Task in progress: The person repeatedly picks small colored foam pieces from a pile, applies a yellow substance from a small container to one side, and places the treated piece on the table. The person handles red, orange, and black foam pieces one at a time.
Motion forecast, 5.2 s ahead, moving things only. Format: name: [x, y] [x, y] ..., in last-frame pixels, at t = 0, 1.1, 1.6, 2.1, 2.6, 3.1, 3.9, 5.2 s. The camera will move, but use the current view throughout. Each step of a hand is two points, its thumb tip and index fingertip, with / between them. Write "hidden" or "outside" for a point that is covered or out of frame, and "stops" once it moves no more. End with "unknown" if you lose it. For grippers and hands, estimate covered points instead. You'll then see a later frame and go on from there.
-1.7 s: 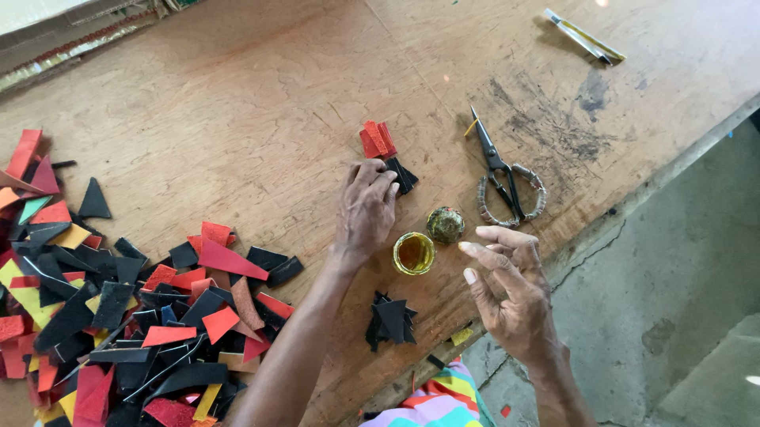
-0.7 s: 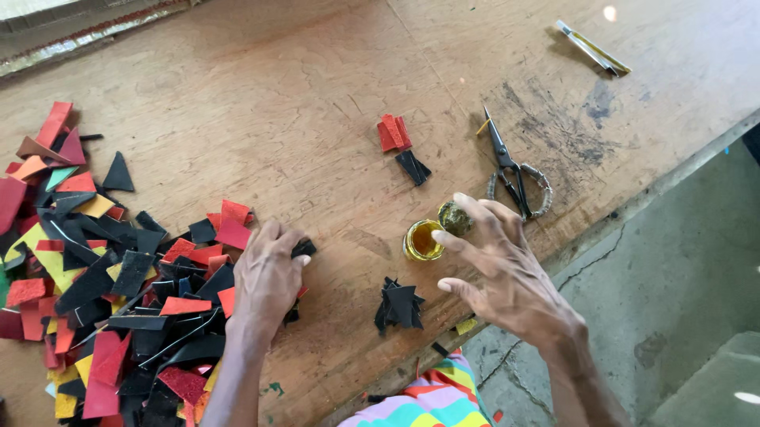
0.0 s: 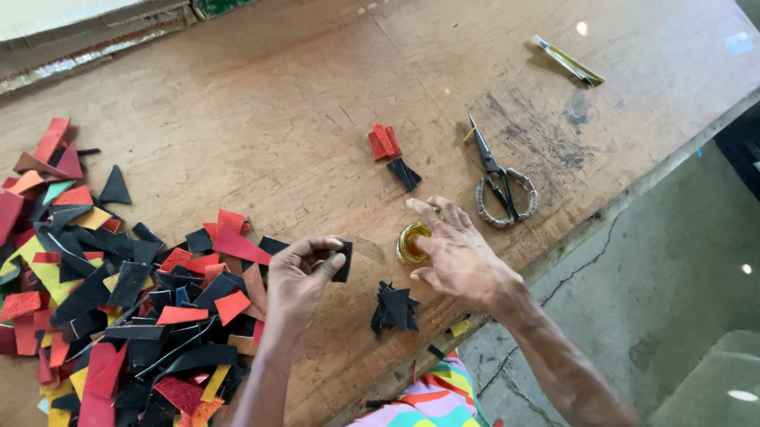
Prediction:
narrow black foam piece: [342, 261] [373, 262] [369, 252] [383, 257] [370, 267] [365, 269] [384, 279] [405, 172]
left hand: [341, 256]/[337, 243] [362, 267]/[366, 242] [357, 256]/[353, 232] [379, 268]/[364, 235] [364, 261]/[361, 231] [360, 262]/[363, 240] [376, 272]/[377, 252] [387, 199]/[403, 182]
right hand: [417, 278]/[417, 247] [401, 330]/[385, 267] [400, 344]/[385, 307] [408, 265]/[435, 223] [410, 284]/[403, 245] [402, 300]/[378, 285] [407, 267]/[394, 232] [484, 257]/[486, 227]

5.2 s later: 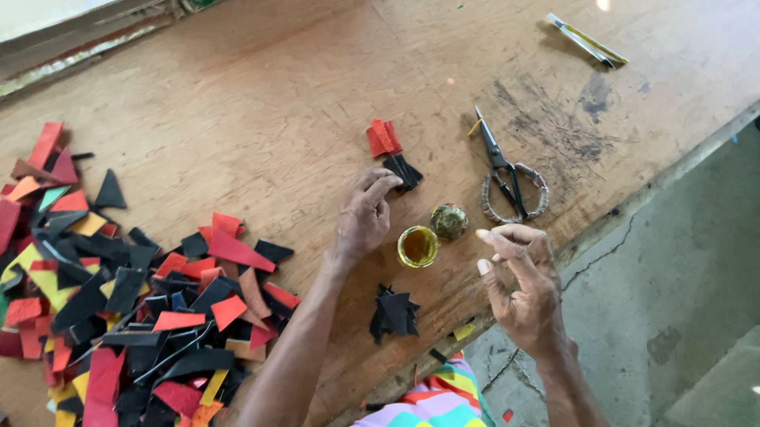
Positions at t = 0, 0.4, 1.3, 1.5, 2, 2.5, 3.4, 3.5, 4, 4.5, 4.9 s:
triangular black foam piece: [273, 251] [280, 251] [344, 266] [362, 278] [364, 282] [357, 276] [340, 292] [347, 287] [344, 261] [360, 274] [355, 262]
left hand: [381, 199]/[397, 181] [276, 258]/[280, 240] [333, 265]/[332, 253] [351, 283]/[351, 265] [353, 285]/[358, 263] [346, 280]/[350, 260] [337, 297]/[334, 275] [337, 292]/[331, 269] [337, 271]/[332, 248] [353, 282]/[353, 255] [347, 273]/[345, 247]
right hand: [479, 262]/[481, 231] [439, 303]/[432, 255] [445, 297]/[456, 265] [409, 343]/[404, 267] [391, 344]/[378, 282] [390, 334]/[371, 301] [428, 286]/[413, 245] [423, 283]/[416, 251] [433, 281]/[437, 246] [383, 321]/[375, 250] [377, 319]/[367, 267]

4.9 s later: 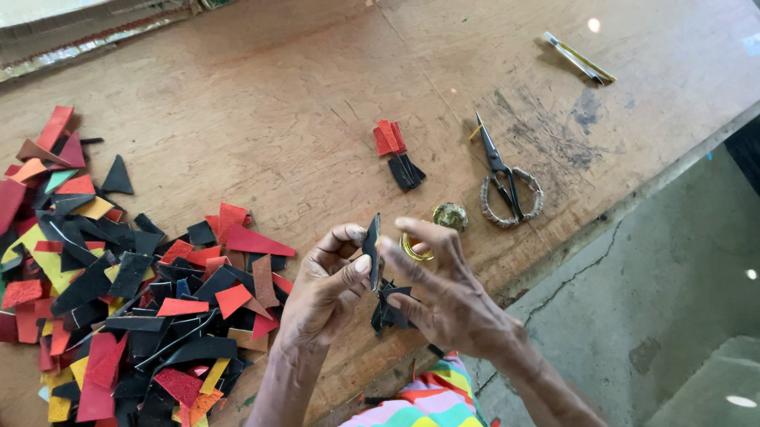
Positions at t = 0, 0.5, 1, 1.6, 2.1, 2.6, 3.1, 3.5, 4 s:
triangular black foam piece: [372, 249] [375, 251] [393, 199] [401, 172] stops
long tapered crimson foam piece: [255, 241] [255, 241] [255, 241] [255, 241] [255, 241] [275, 247] [349, 247] [372, 257] [377, 268]
left hand: [363, 260]/[360, 236] [367, 264]/[362, 237] [383, 205]/[386, 201] [391, 187]/[396, 179] [376, 204]/[392, 188] [271, 253]/[272, 240] [345, 248]/[340, 229] [362, 264]/[367, 235] [367, 270]/[373, 241]
right hand: [390, 307]/[384, 253] [396, 269]/[381, 246] [491, 246]/[517, 204] [502, 260]/[525, 215] [470, 271]/[488, 218] [436, 285]/[431, 243] [441, 274]/[440, 250] [429, 296]/[433, 230] [401, 311]/[398, 225]

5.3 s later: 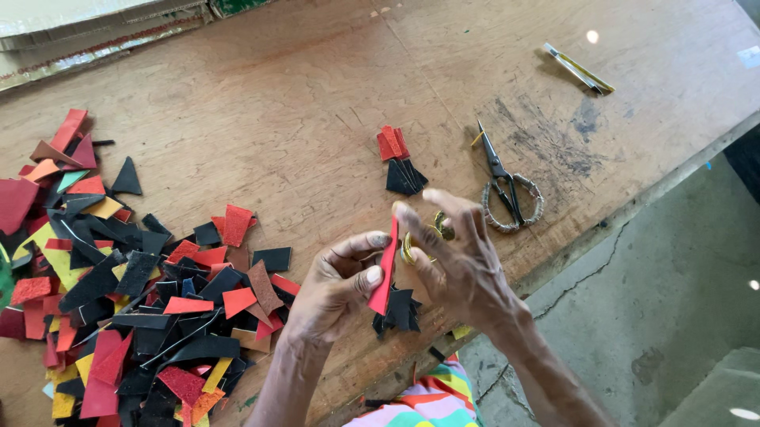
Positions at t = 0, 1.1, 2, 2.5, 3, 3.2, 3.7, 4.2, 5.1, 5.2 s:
long tapered crimson foam piece: [385, 268] [382, 252] [355, 245] [374, 259] [382, 269] [389, 278] [386, 275] [381, 265] stops
left hand: [376, 274]/[382, 241] [374, 255]/[377, 226] [345, 268]/[333, 251] [363, 257]/[364, 241] [373, 263]/[379, 241] [381, 267]/[388, 244] [380, 266]/[386, 239] [372, 257]/[376, 232] stops
right hand: [414, 254]/[400, 211] [406, 287]/[385, 260] [436, 280]/[423, 241] [451, 291]/[441, 242] [441, 298]/[445, 241] [412, 316]/[410, 237] [406, 308]/[404, 232] [406, 318]/[391, 259] [423, 268]/[405, 228] [405, 281]/[387, 257]

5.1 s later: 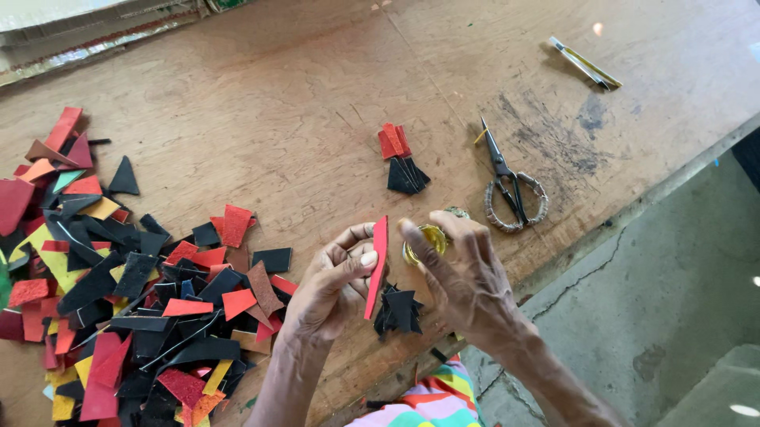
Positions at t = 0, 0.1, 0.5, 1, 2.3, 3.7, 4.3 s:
long tapered crimson foam piece: [376, 264] [377, 264] [387, 264] [384, 125] [381, 130] stops
orange-red foam piece: [236, 225] [236, 225] [236, 225] [236, 225] [244, 219] [389, 266] [384, 258]
left hand: [369, 255]/[374, 227] [370, 256]/[375, 228] [373, 261]/[370, 240] [375, 138]/[379, 131] [249, 226]/[231, 209] [374, 273]/[377, 245] [370, 265]/[374, 237]
right hand: [421, 268]/[403, 227] [403, 281]/[385, 257] [443, 222]/[439, 170] [482, 248]/[495, 198] [447, 290]/[440, 244] [411, 319]/[411, 245] [400, 324]/[394, 256]

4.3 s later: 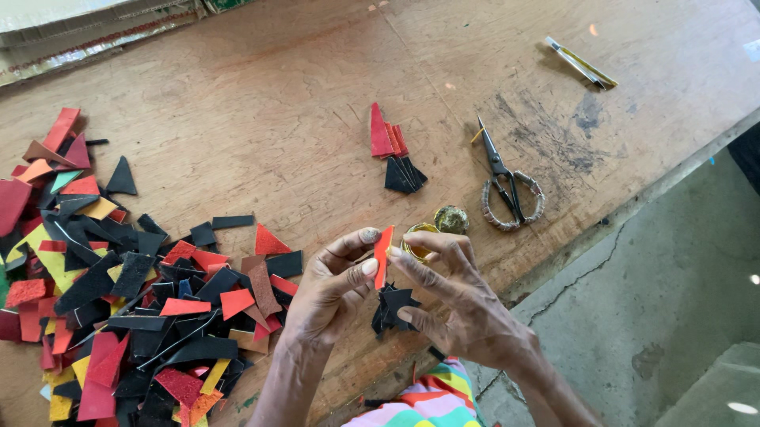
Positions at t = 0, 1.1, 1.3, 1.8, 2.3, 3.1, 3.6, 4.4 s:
orange-red foam piece: [382, 257] [382, 268] [376, 252] [376, 257] [373, 262] [361, 244] [366, 246] [371, 250]
left hand: [369, 264]/[373, 236] [374, 275]/[377, 228] [371, 260]/[368, 237] [372, 263]/[366, 233] [365, 259]/[365, 233] [354, 248]/[345, 228] [360, 249]/[352, 230] [361, 252]/[356, 231]
right hand: [399, 323]/[392, 255] [437, 233]/[453, 177] [408, 282]/[444, 199] [440, 255]/[482, 192] [405, 289]/[392, 244] [454, 263]/[431, 244] [439, 258]/[416, 232] [423, 267]/[400, 220]

